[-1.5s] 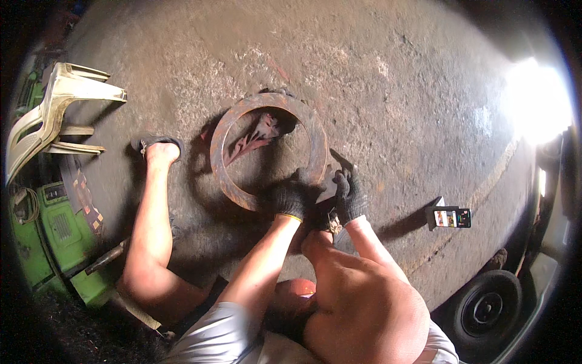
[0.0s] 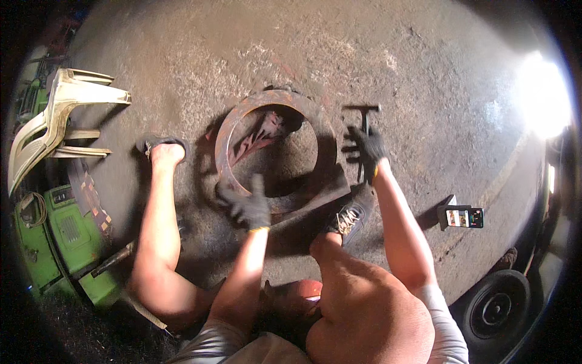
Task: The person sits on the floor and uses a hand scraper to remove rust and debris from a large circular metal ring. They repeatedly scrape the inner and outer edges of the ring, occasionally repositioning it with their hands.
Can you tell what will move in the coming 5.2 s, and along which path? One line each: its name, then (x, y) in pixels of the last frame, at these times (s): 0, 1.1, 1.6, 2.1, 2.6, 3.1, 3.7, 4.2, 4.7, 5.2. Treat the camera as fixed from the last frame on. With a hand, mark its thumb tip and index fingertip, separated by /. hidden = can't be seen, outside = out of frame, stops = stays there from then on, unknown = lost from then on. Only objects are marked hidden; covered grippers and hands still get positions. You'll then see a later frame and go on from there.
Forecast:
metal chipping hammer (scraper): (365, 132) (392, 150) (369, 191) (346, 175) (346, 169) (341, 172) (341, 175) (349, 175) (346, 181) (345, 184)
left hand: (260, 175)/(227, 179) (328, 174)/(342, 156) (323, 200)/(304, 173) (321, 192)/(313, 179) (326, 192)/(313, 177) (321, 188)/(312, 177) (313, 190)/(311, 177) (315, 190)/(316, 179) (322, 189)/(312, 175) (322, 191)/(314, 176)
right hand: (351, 127)/(349, 131) (387, 143)/(377, 147) (362, 200)/(362, 202) (340, 180)/(346, 171) (336, 170)/(339, 163) (334, 175)/(339, 175) (332, 180)/(338, 176) (340, 173)/(341, 160) (335, 180)/(341, 179) (336, 188)/(339, 184)

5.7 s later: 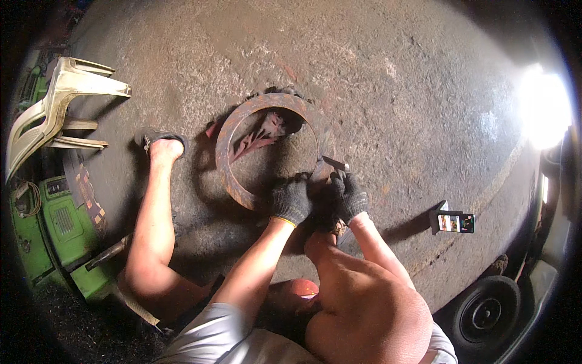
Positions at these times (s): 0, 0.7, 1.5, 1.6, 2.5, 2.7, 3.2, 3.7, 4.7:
metal chipping hammer (scraper): (341, 178) (340, 176) (344, 153) (337, 146) (337, 143) (335, 140) (387, 175) (349, 208) (335, 193)
left hand: (316, 190)/(306, 178) (311, 189)/(306, 177) (321, 191)/(313, 183) (320, 190)/(309, 183) (320, 193)/(307, 186) (321, 193)/(308, 185) (241, 176)/(217, 185) (234, 176)/(215, 174) (302, 187)/(302, 178)
right hand: (336, 179)/(340, 171) (335, 177)/(339, 172) (336, 154)/(337, 148) (330, 147)/(338, 150) (329, 145)/(340, 148) (328, 144)/(340, 149) (379, 179)/(375, 173) (343, 210)/(347, 204) (331, 194)/(335, 192)

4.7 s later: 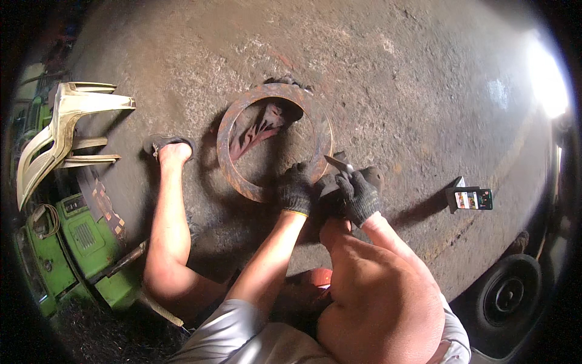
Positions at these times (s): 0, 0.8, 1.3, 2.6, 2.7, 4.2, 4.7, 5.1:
metal chipping hammer (scraper): (345, 177) (346, 178) (342, 181) (333, 180) (332, 179) (342, 167) (335, 158) (341, 152)
right hand: (341, 179)/(345, 177) (338, 180)/(345, 177) (338, 179)/(345, 176) (332, 179)/(339, 179) (333, 178)/(339, 178) (335, 170)/(339, 163) (330, 160)/(337, 157) (329, 154)/(335, 151)

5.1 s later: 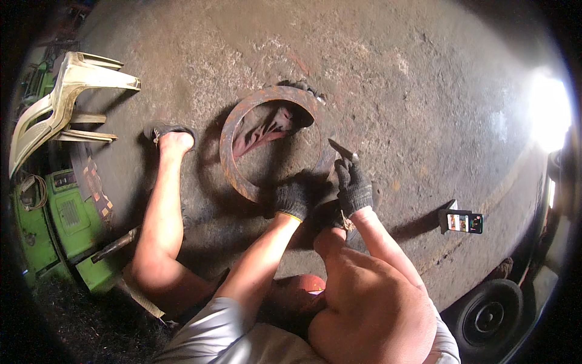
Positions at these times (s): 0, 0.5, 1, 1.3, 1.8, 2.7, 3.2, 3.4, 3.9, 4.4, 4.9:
metal chipping hammer (scraper): (346, 164) (356, 134) (353, 132) (361, 168) (366, 179) (368, 185) (346, 195) (342, 181) (328, 198) (349, 204) (372, 167)
left hand: (310, 185)/(309, 182) (308, 182)/(288, 166) (240, 171)/(226, 167) (243, 147)/(228, 137) (330, 188)/(307, 161) (323, 196)/(306, 182) (310, 191)/(306, 183) (304, 190)/(304, 184) (310, 187)/(310, 182) (318, 191)/(308, 187) (321, 191)/(315, 182)
right hand: (335, 164)/(339, 162) (338, 136)/(346, 139) (332, 131)/(337, 138) (345, 171)/(346, 177) (359, 190)/(360, 185) (357, 194)/(360, 192) (340, 199)/(342, 192) (335, 196)/(339, 179) (339, 201)/(348, 191) (348, 209)/(355, 199) (364, 163)/(361, 173)

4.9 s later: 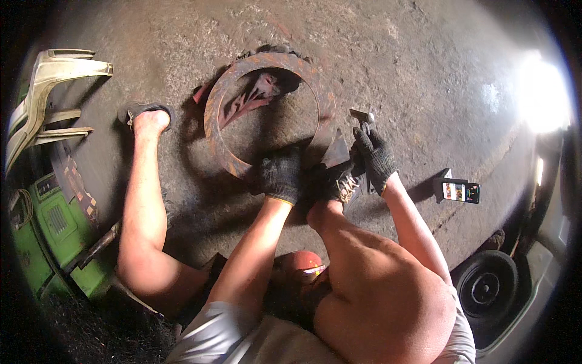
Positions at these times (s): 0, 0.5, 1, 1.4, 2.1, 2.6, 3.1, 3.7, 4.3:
metal chipping hammer (scraper): (366, 132) (340, 138) (342, 143) (340, 143) (339, 141) (341, 144) (336, 142) (336, 145) (336, 138)
left hand: (310, 161)/(303, 151) (303, 162)/(299, 158) (297, 161)/(295, 157) (295, 160)/(294, 154) (297, 161)/(297, 153) (299, 159)/(299, 150) (306, 162)/(299, 151) (298, 159)/(296, 154) (296, 162)/(294, 153)
right hand: (357, 128)/(354, 140) (335, 137)/(338, 136) (328, 143)/(334, 140) (333, 141)/(336, 134) (332, 142)/(333, 138) (332, 143)/(337, 140) (335, 148)/(333, 140) (332, 148)/(335, 140) (333, 134)/(337, 132)

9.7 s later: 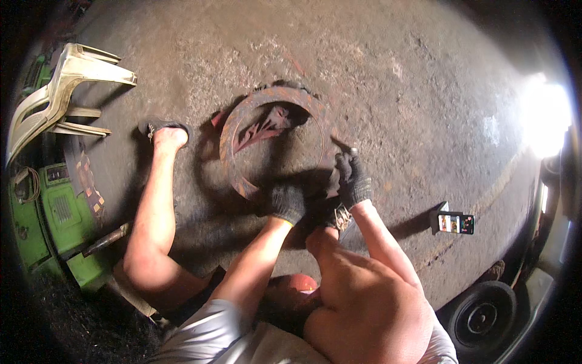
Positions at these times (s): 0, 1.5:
metal chipping hammer (scraper): (346, 160) (337, 183)
left hand: (300, 195)/(298, 187) (309, 184)/(304, 179)
right hand: (336, 158)/(341, 157) (329, 191)/(337, 186)

